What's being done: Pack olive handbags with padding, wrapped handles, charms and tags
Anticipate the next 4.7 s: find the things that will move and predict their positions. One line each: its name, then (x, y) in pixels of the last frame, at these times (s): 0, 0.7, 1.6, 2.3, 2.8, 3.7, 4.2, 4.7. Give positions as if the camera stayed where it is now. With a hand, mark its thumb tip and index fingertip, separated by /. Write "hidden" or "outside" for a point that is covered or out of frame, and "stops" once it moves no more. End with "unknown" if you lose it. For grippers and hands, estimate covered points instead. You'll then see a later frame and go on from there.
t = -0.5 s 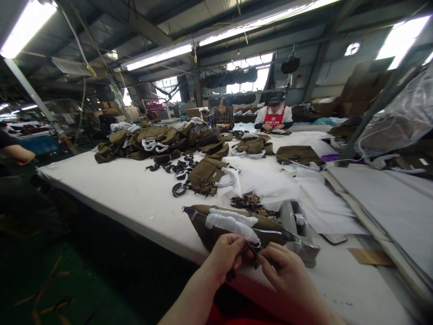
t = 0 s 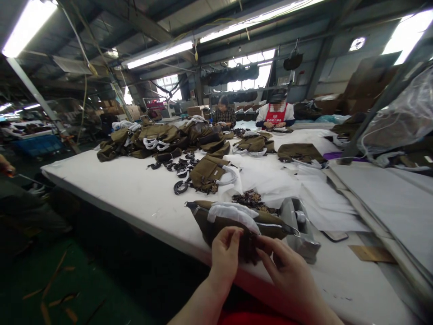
olive handbag with white-wrapped handles: (233, 227) (235, 226) (235, 223) (245, 227) (247, 228) (240, 226) stops
dark bear charm with key ring: (249, 248) (258, 253) (257, 248) (252, 257) (253, 261) (259, 259) (272, 259) (272, 257)
left hand: (242, 230)/(243, 235) (256, 240)/(258, 241) (247, 224)/(249, 226) (267, 228)/(260, 229) (263, 236)/(260, 232) (276, 236)/(266, 242) (279, 235)/(269, 239) (278, 234)/(270, 241)
right hand: (260, 249)/(256, 242) (264, 239)/(261, 239) (271, 231)/(269, 236) (296, 257)/(291, 253) (294, 265)/(288, 264) (274, 244)/(268, 248) stops

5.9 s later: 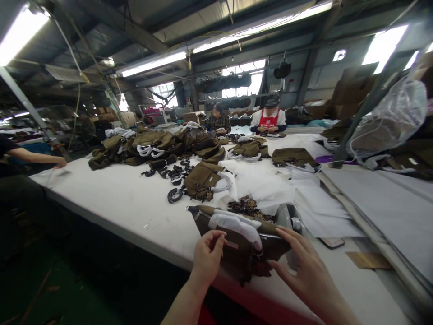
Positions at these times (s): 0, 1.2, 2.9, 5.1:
olive handbag with white-wrapped handles: (237, 242) (244, 240) (250, 232) hidden
dark bear charm with key ring: (258, 267) hidden (282, 237) hidden
left hand: (223, 235)/(223, 237) (228, 221)/(222, 209) (241, 200)/(234, 201) unknown
right hand: (274, 255)/(278, 231) (265, 247)/(267, 226) (341, 266)/(338, 273) (221, 220)/(215, 221)

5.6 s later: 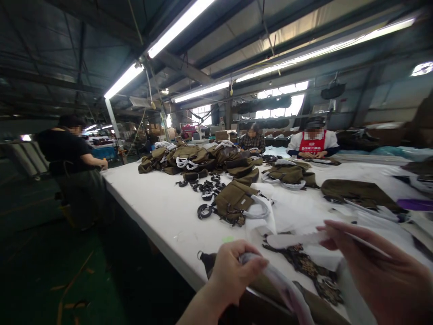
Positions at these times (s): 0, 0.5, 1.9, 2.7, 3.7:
olive handbag with white-wrapped handles: (260, 293) (274, 308) (284, 315) outside outside
white paper strip with serrated end: hidden (318, 307) (292, 262) (289, 251) (286, 277)
left hand: (268, 263)/(262, 265) (282, 242)/(277, 243) (310, 263)/(301, 262) (296, 256)/(288, 278) (284, 269)/(297, 253)

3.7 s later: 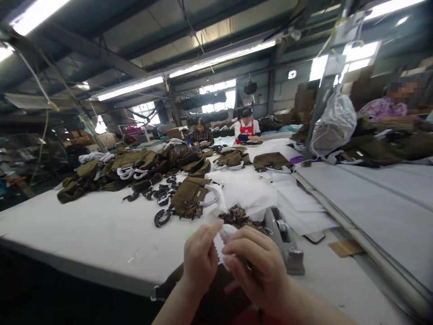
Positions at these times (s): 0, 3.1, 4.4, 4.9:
olive handbag with white-wrapped handles: (213, 298) (212, 258) stops
white paper strip with serrated end: (220, 246) (217, 226) stops
brown cardboard hang tag: (346, 247) (346, 259) hidden hidden
left hand: (216, 240)/(223, 223) (232, 300)/(233, 312) (239, 313)/(240, 321) (259, 282)/(254, 269)
right hand: (230, 262)/(226, 265) (359, 275)/(338, 252) unknown

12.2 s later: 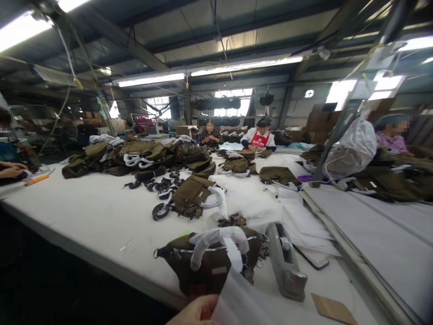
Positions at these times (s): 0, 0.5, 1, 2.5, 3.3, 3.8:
dark bear charm with key ring: (248, 274) (248, 274) (249, 281) (251, 289) (254, 286) (247, 278)
translucent white wrapping sheet: (240, 305) outside outside (223, 308) outside (249, 311)
left hand: outside/(236, 310) (184, 324)/(191, 316) (198, 311)/(205, 301) (224, 288)/(227, 283) (256, 278)/(248, 271) (253, 282)/(247, 272)

